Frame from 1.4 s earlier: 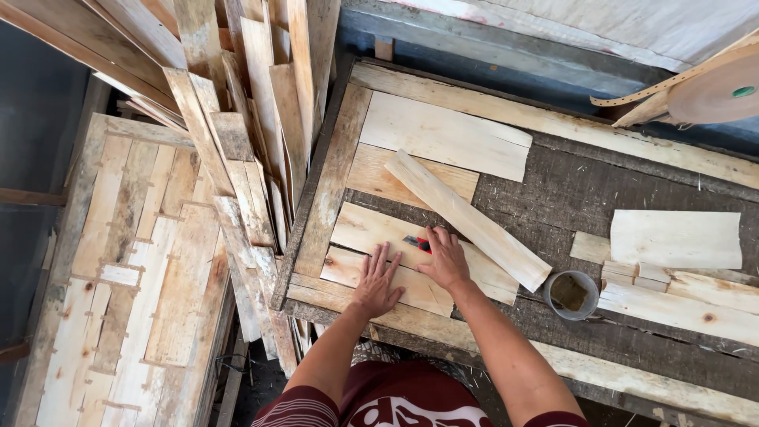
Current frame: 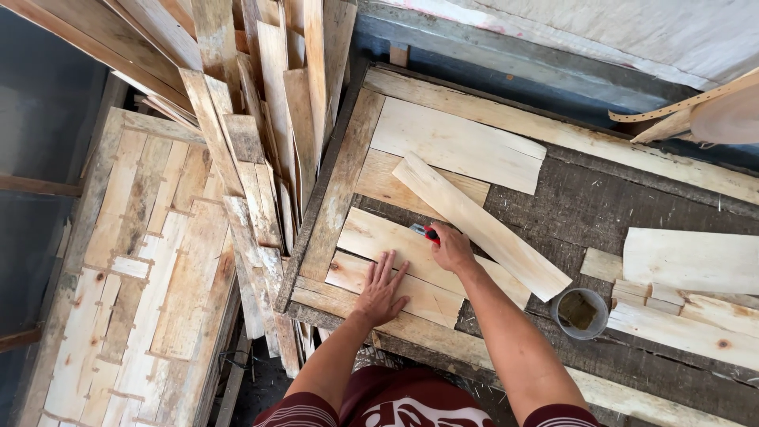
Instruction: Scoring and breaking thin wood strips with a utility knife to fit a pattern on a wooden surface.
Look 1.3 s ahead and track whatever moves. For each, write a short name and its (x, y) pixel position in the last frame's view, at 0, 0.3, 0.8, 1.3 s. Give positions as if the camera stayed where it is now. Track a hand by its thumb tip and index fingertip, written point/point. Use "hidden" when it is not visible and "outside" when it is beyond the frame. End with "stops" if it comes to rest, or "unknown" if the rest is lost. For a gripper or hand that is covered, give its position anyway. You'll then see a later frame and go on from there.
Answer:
right hand: (435, 243)/(433, 226) (433, 247)/(431, 229) (431, 245)/(428, 230) (438, 251)/(438, 240)

